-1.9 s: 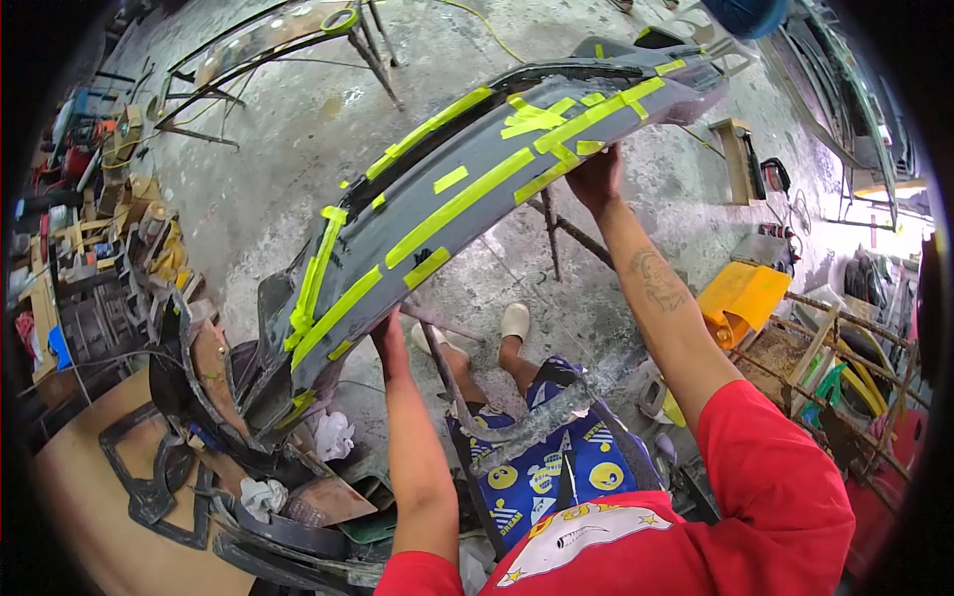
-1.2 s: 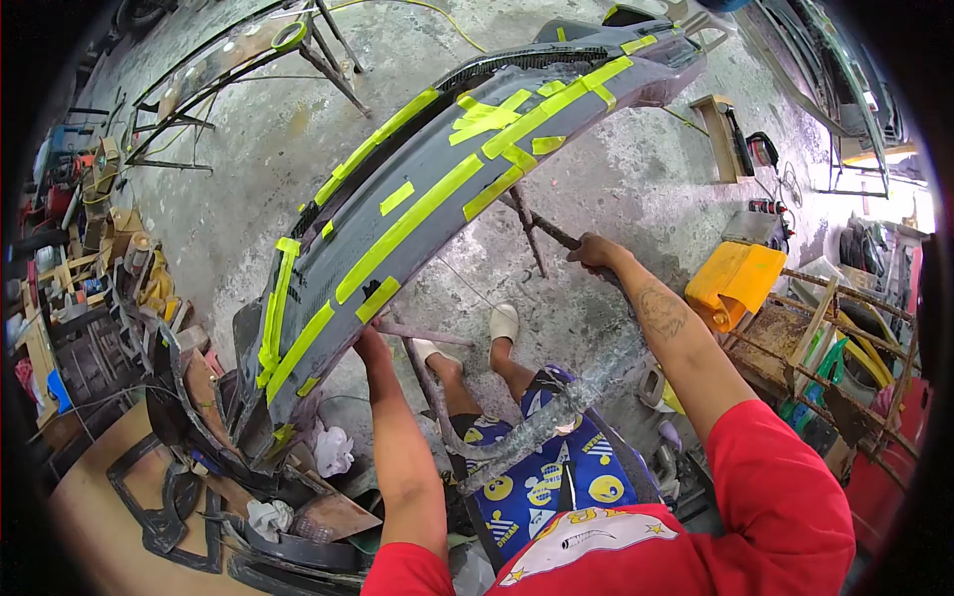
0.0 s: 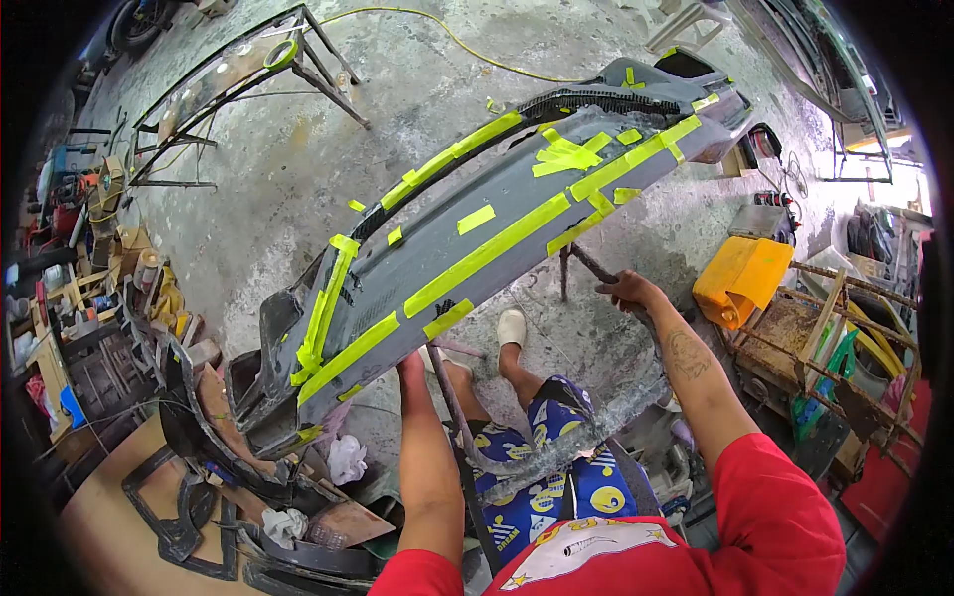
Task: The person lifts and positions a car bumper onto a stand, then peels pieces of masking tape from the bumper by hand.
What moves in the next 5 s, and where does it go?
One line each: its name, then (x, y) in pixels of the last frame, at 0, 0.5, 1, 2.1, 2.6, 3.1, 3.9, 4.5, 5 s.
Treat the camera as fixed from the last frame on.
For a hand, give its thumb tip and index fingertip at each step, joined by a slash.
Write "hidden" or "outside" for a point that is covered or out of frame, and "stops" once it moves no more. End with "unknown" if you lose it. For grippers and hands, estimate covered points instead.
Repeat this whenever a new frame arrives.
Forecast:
gray car bumper with yellow-green tape: (477, 235) (485, 222) (488, 219) (476, 244) (477, 241) (467, 234) (464, 173) stops
left hand: (399, 317)/(386, 309) (359, 390)/(356, 371) (332, 394)/(327, 364) (329, 400)/(324, 376) (334, 398)/(331, 371) (352, 417)/(368, 409) (380, 525)/(392, 526) (369, 554)/(378, 556) (359, 556)/(367, 556)
right hand: (601, 290)/(610, 291) (684, 161)/(650, 145) (694, 150)/(656, 128) (688, 154)/(642, 133) (680, 154)/(639, 133) (688, 152)/(648, 127) (689, 309)/(650, 295) (485, 574)/(480, 563) (509, 557)/(499, 544)

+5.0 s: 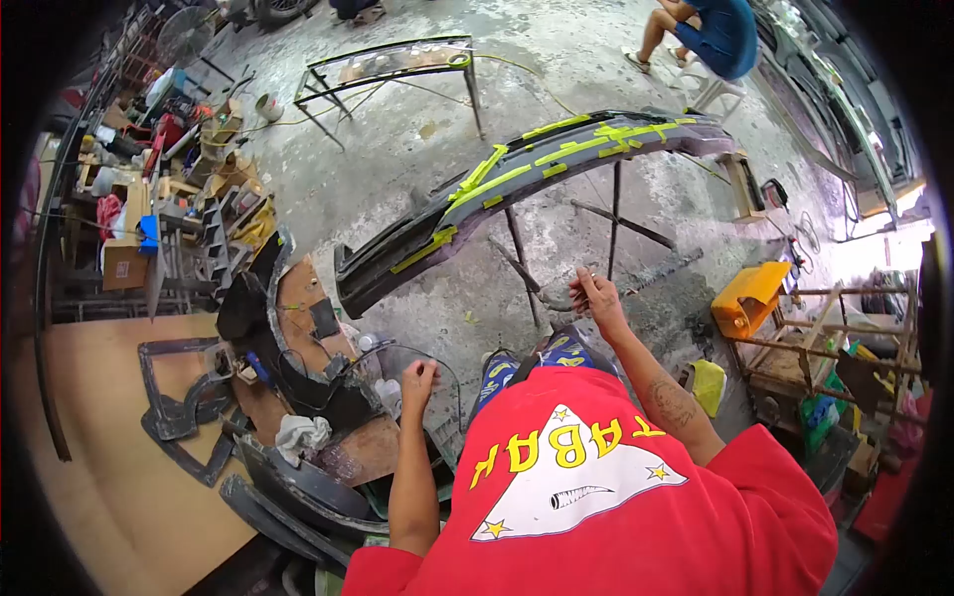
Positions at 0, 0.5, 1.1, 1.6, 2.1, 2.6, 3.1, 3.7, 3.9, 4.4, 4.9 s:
left hand: (431, 357)/(435, 366) (416, 282)/(416, 286) (484, 282)/(474, 288) (544, 297)/(544, 312) (590, 323)/(593, 327) (728, 271)/(726, 274) (783, 241)/(778, 249) (697, 150)/(692, 151) (688, 150)/(681, 152) (678, 152)/(671, 157) (679, 154)/(672, 159)
right hand: (583, 266)/(572, 282) (553, 242)/(546, 257) (582, 351)/(570, 356) (658, 359)/(648, 365) (684, 353)/(672, 359) (773, 341)/(765, 346) (824, 256)/(818, 260) (760, 137)/(755, 145) (728, 125)/(725, 133) (689, 104)/(681, 103) (649, 98)/(643, 108)

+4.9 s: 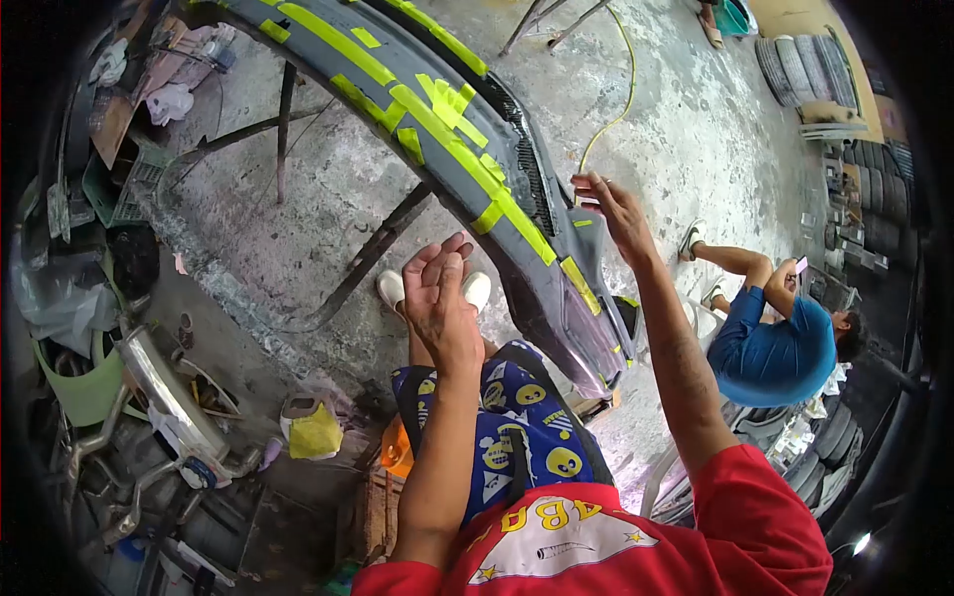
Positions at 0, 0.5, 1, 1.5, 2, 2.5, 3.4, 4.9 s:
short yellow-green masking tape strip: (487, 219) (487, 219) (487, 219) (487, 219) (487, 219) (488, 221) (488, 220) (604, 267)
left hand: (454, 256)/(437, 242) (465, 252)/(449, 238) (462, 251)/(454, 239) (453, 250)/(455, 239) (466, 239)/(446, 227) (472, 234)/(454, 229) (476, 232)/(448, 227) (537, 112)/(521, 98)
right hand: (597, 173)/(576, 178) (585, 163)/(557, 180) (555, 160)/(539, 182) (554, 158)/(544, 171) (555, 157)/(542, 173) (555, 157)/(541, 171) (558, 157)/(543, 172) (624, 267)/(614, 251)

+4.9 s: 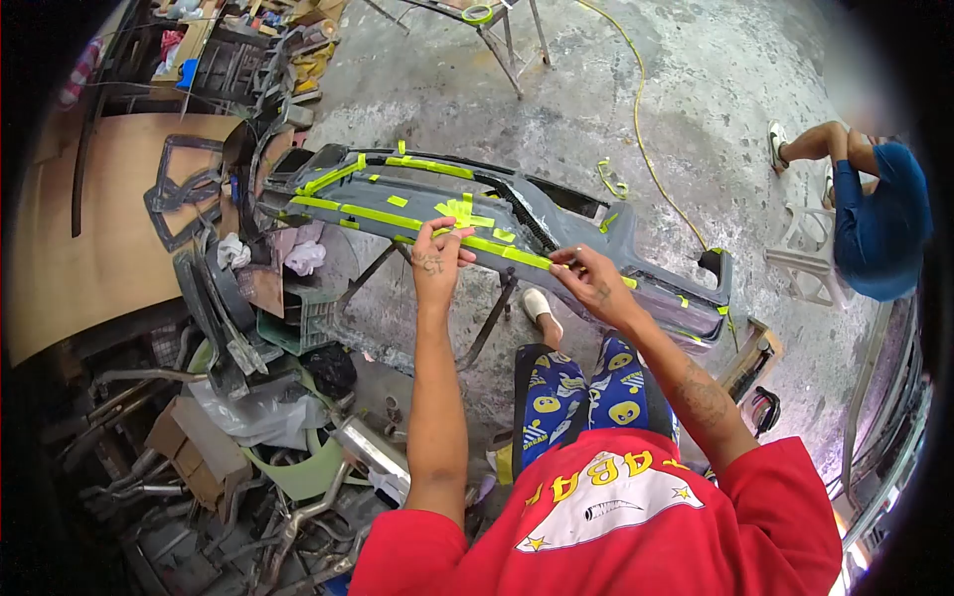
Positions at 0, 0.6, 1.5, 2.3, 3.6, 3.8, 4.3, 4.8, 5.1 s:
short yellow-green masking tape strip: (559, 267) (500, 318) (561, 363) (554, 342) (560, 338) (561, 338) (562, 341) stops
left hand: (457, 227)/(454, 219) (438, 303)/(441, 295) (425, 261)/(418, 247) (426, 261)/(424, 250) (430, 259)/(420, 243) (431, 255)/(423, 236) (436, 253)/(425, 245) (432, 265)/(423, 255) (437, 267)/(430, 260)
right hand: (556, 265)/(557, 256) (498, 297)/(495, 300) (557, 340)/(556, 339) (547, 323)/(551, 316) stops

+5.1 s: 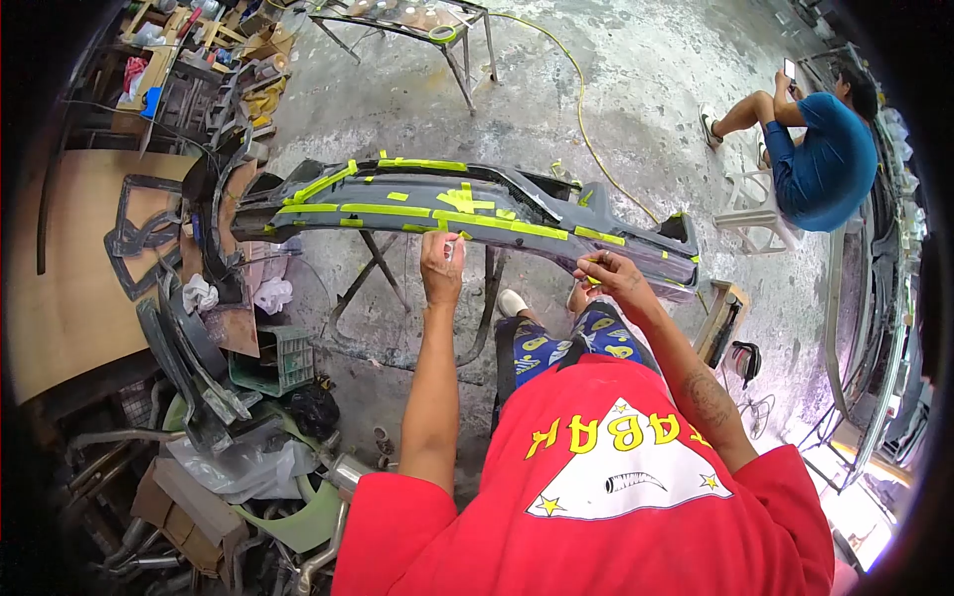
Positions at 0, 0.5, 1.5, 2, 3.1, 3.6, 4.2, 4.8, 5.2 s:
short yellow-green masking tape strip: (593, 280) (583, 278) (550, 282) (560, 282) (569, 292) (565, 293) (560, 294) (536, 313) (573, 356)
tapered yellow-green masking tape piece: (464, 235) (467, 244) (557, 297) hidden hidden hidden hidden hidden hidden
small yellow-green masking tape piece: (443, 225) (443, 225) (443, 225) (443, 226) (446, 227) (445, 234) (450, 268) (527, 317) hidden
left hand: (461, 238)/(454, 232) (464, 251)/(461, 249) (451, 262)/(450, 254) (437, 220)/(435, 203) (440, 215)/(443, 205) (441, 235)/(439, 225) (443, 264)/(437, 255) (516, 323)/(508, 297) (568, 356)/(557, 341)
right hand: (584, 260)/(580, 261) (581, 258)/(574, 259) (549, 283)/(540, 277) (557, 288)/(551, 281) (569, 289)/(564, 280) unknown

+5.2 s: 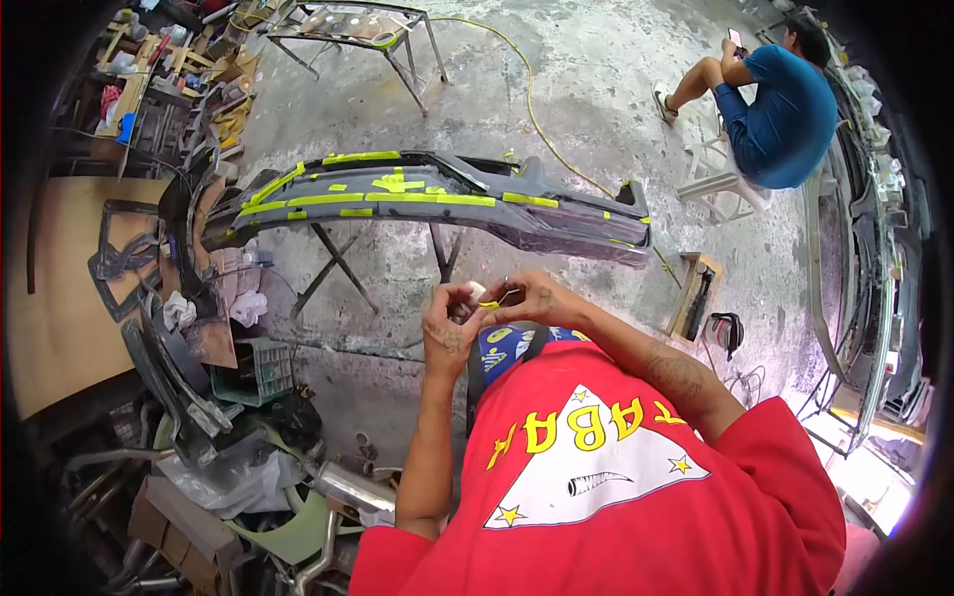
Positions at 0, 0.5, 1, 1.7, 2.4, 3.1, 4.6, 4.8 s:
short yellow-green masking tape strip: (489, 304) (527, 378) (446, 430) (347, 412) (383, 319) (371, 360) hidden hidden
left hand: (485, 305)/(472, 291) (519, 379)/(514, 377) (444, 442)/(438, 438) (347, 422)/(344, 412) (290, 274)/(286, 259) (330, 217)/(329, 201) (336, 210)/(336, 198) (336, 212)/(336, 201)
right hand: (494, 321)/(485, 300) (533, 384)/(509, 360) (451, 426)/(440, 414) (350, 409)/(357, 406) (383, 303)/(383, 317) (383, 339)/(378, 346) (391, 348)/(380, 356) (392, 347)/(381, 356)

